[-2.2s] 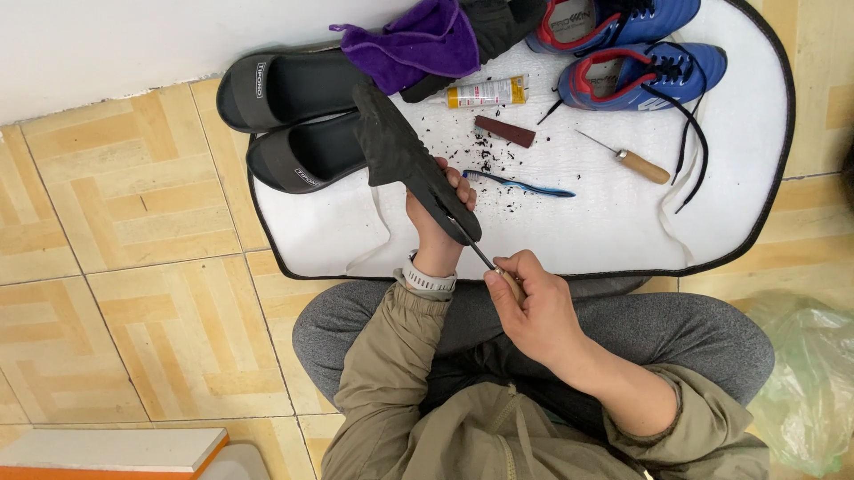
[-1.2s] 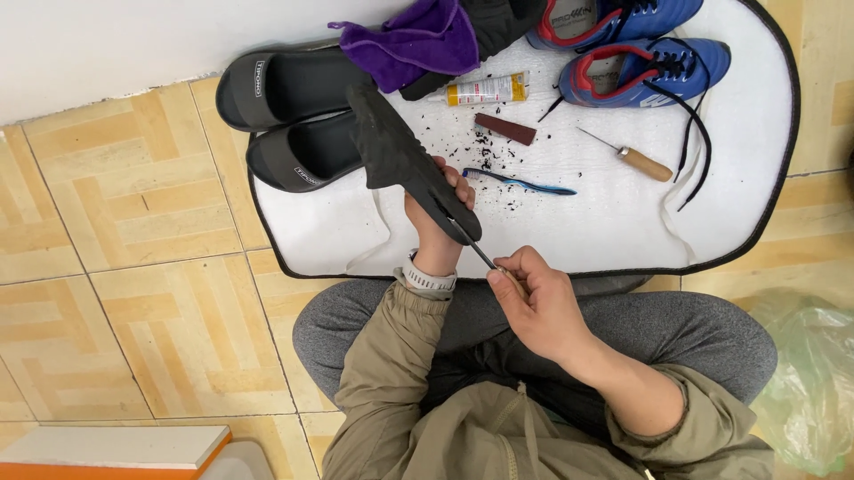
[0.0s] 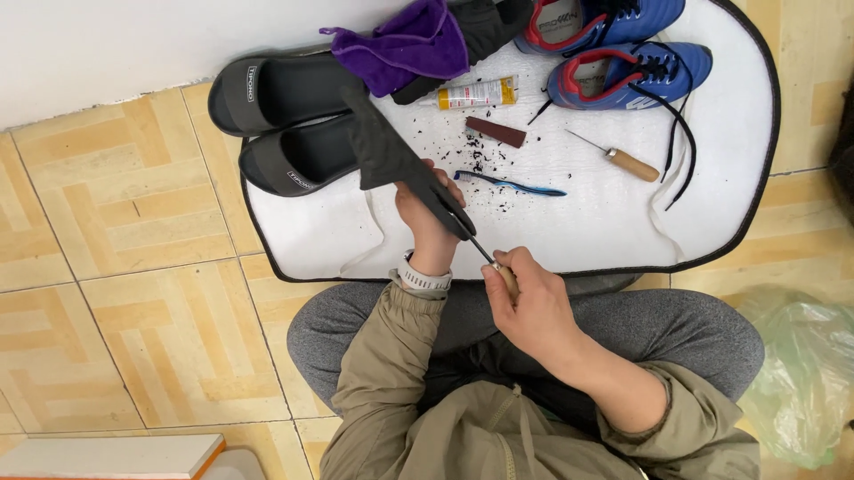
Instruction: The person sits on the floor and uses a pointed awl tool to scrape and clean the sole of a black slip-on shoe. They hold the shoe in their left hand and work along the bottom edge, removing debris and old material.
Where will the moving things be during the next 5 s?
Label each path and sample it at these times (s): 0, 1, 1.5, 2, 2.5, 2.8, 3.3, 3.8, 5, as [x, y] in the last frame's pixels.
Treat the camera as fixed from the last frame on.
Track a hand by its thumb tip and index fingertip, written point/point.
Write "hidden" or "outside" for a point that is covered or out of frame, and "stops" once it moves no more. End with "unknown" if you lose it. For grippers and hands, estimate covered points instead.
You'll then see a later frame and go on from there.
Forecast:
black textured slide sandal: [402, 160] [418, 159] [424, 145] [424, 138] [450, 143] [447, 144] [444, 151] [448, 157] [443, 150]
wooden-handled scraping tool with thick metal shaft: [494, 265] [490, 246] [520, 252] [536, 225] [537, 212] [535, 199] [505, 226] [520, 211] [501, 227]
left hand: [393, 174]/[428, 164] [408, 172]/[443, 173] [404, 147]/[439, 152] [409, 144]/[442, 154] [431, 144]/[464, 169] [428, 143]/[455, 173] [427, 144]/[440, 171] [429, 148]/[442, 173] [424, 147]/[447, 175]
right hand: [488, 267]/[497, 261] [482, 245]/[498, 234] [522, 251]/[513, 253] [534, 229]/[537, 220] [535, 216]/[539, 213] [531, 206]/[535, 201] [501, 232]/[499, 224] [517, 219]/[519, 205] [498, 231]/[497, 219]

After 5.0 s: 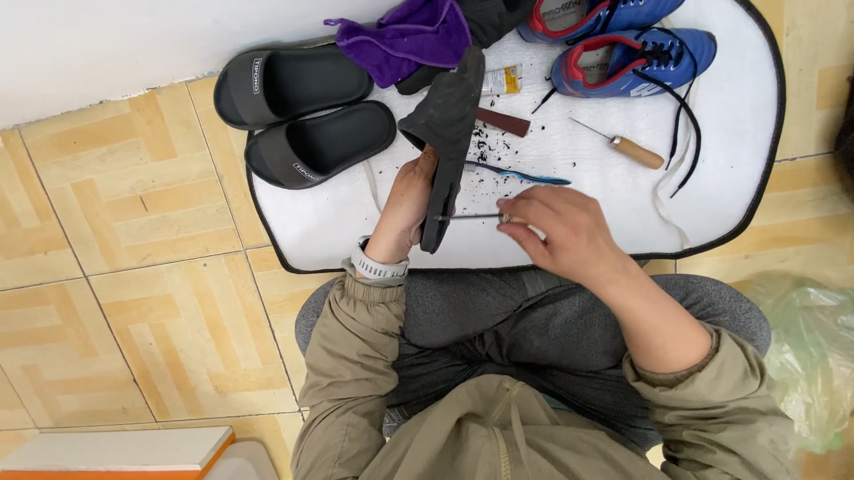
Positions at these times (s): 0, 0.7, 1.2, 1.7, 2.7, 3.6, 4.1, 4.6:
black textured slide sandal: [447, 144] [376, 140] [409, 143] [440, 125] [447, 126] [455, 126] [451, 120] [404, 117]
wooden-handled scraping tool with thick metal shaft: [504, 217] [494, 227] [497, 209] [509, 208] [520, 191] [522, 189] [513, 198] [518, 225]
left hand: [428, 141]/[451, 169] [382, 148]/[415, 142] [421, 157]/[448, 147] [452, 179]/[483, 149] [458, 176]/[474, 146] [485, 214]/[483, 149] [492, 219]/[483, 151] [451, 191]/[442, 134]
right hand: [501, 221]/[499, 209] [471, 233]/[484, 195] [481, 204]/[489, 213] [503, 199]/[499, 185] [502, 186]/[508, 192] [498, 188]/[504, 189] [497, 189]/[503, 183] [529, 242]/[531, 214]

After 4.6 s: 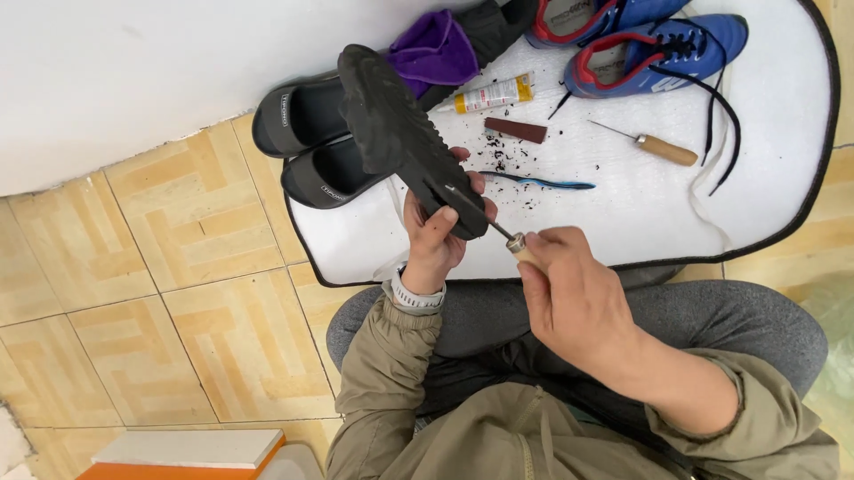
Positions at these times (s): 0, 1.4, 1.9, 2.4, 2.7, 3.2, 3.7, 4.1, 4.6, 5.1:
black textured slide sandal: [406, 143] [399, 146] [396, 146] [417, 148] [403, 158] [394, 176] [390, 183] [392, 177] stops
wooden-handled scraping tool with thick metal shaft: [515, 243] [522, 255] [508, 265] [505, 248] [496, 253] [478, 255] [469, 266] [479, 246] [476, 259] [478, 250]
left hand: [454, 210]/[444, 154] [458, 229]/[446, 152] [474, 239]/[445, 157] [488, 238]/[464, 164] [381, 196]/[454, 160] [400, 185]/[419, 170] [397, 182]/[419, 167] [402, 183]/[418, 168] stops
right hand: [526, 260]/[528, 231] [536, 271]/[534, 253] [511, 276]/[514, 267] [519, 259]/[511, 248] [509, 255]/[490, 250] [479, 266]/[489, 253] [484, 252]/[474, 283] [480, 257]/[492, 240] [492, 250]/[475, 278] [482, 255]/[484, 248]

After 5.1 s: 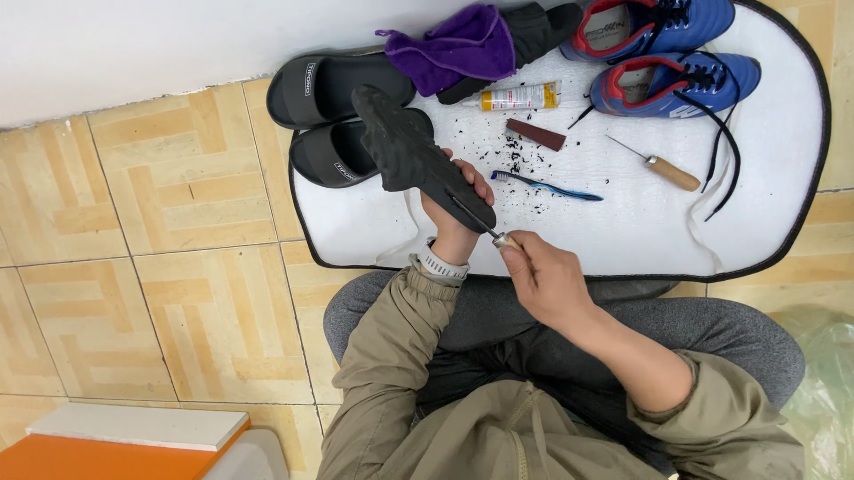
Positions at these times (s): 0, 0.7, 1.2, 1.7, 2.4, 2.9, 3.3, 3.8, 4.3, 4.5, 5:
black textured slide sandal: [418, 159] [424, 158] [401, 155] [402, 155] [426, 154] [412, 146] [417, 144] [426, 146] [413, 143] [430, 142] [419, 137]
left hand: [425, 168]/[445, 153] [431, 166]/[453, 152] [410, 165]/[427, 149] [405, 166]/[429, 150] [428, 167]/[451, 157] [415, 160]/[437, 149] [420, 156]/[442, 149] [419, 155]/[452, 157] [412, 158]/[439, 146] [431, 157]/[454, 149] [419, 153]/[447, 146]
right hand: [506, 245]/[505, 240] [519, 234]/[506, 269] [508, 264]/[515, 248] [507, 255]/[519, 233] [502, 254]/[514, 238] [505, 259]/[517, 243] [507, 253]/[518, 240] [503, 243]/[516, 231] [506, 258]/[518, 244] [504, 239]/[515, 227] [507, 250]/[517, 246]

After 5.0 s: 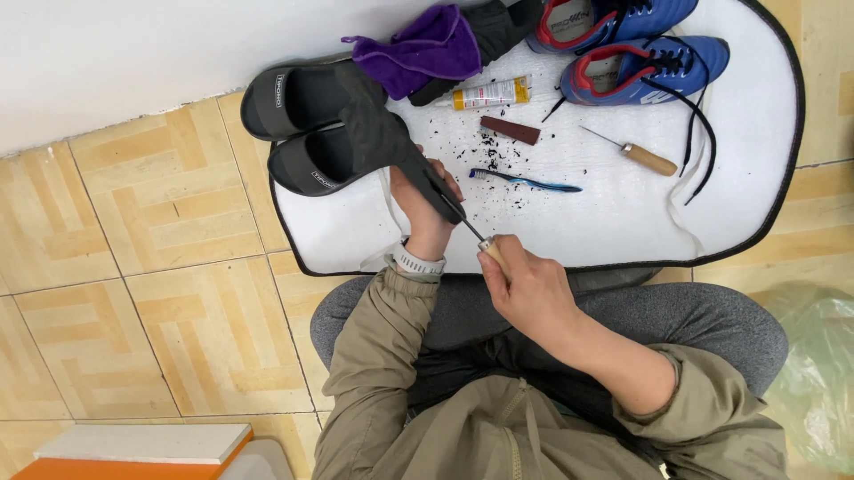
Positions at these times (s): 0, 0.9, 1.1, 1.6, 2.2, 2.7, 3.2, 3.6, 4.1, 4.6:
black textured slide sandal: [391, 144] [390, 146] [408, 149] [408, 150] [411, 138] [410, 133] [453, 139] [457, 141] [457, 142] [442, 137]
wooden-handled scraping tool with thick metal shaft: [484, 244] [485, 246] [483, 231] [481, 233] [502, 247] [510, 228] [537, 194] [529, 214] [544, 186] [545, 184]
left hand: [392, 160]/[420, 151] [389, 161]/[417, 157] [400, 160]/[432, 168] [400, 158]/[443, 174] [389, 148]/[424, 142] [399, 145]/[434, 148] [435, 143]/[464, 165] [440, 145]/[462, 169] [438, 144]/[465, 166] [420, 147]/[443, 154]
right hand: [482, 254]/[492, 248] [483, 255]/[492, 248] [480, 240]/[490, 235] [478, 241]/[487, 239] [517, 238]/[511, 263] [508, 236]/[513, 221] [536, 202]/[538, 185] [528, 221]/[529, 206] [546, 197]/[548, 177] [548, 193]/[544, 181]

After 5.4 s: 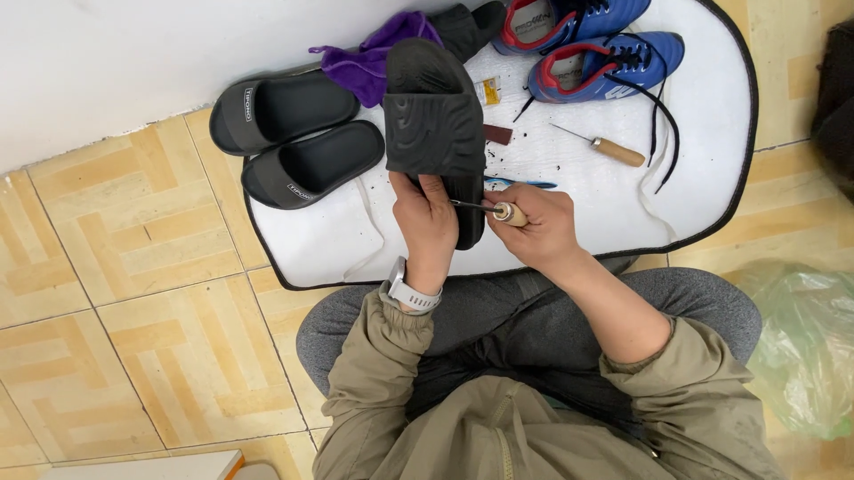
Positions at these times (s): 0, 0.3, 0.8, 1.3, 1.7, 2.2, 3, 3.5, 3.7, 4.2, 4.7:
black textured slide sandal: [438, 141] [459, 139] [429, 144] [434, 146] [438, 140] [441, 143] [443, 140] [374, 137] [349, 136] [333, 149] [334, 151]
wooden-handled scraping tool with thick metal shaft: [500, 211] [509, 202] [518, 167] [486, 216] [485, 223] [498, 210] [503, 206] [499, 201] [482, 235] [469, 252] [463, 255]
left hand: [424, 169]/[419, 156] [441, 166]/[440, 165] [410, 156]/[422, 154] [414, 163]/[429, 149] [486, 194]/[448, 145] [459, 192]/[458, 162] [473, 223]/[470, 163] [396, 197]/[408, 131] [376, 174]/[381, 132] [342, 174]/[361, 147] [344, 175]/[363, 148]
right hand: [486, 203]/[491, 197] [505, 191]/[509, 192] [502, 172]/[516, 194] [471, 215]/[472, 221] [477, 219]/[485, 218] [486, 214]/[489, 214] [487, 208]/[491, 202] [513, 212]/[510, 199] [485, 251]/[496, 225] [465, 265]/[477, 248] [462, 267]/[471, 253]

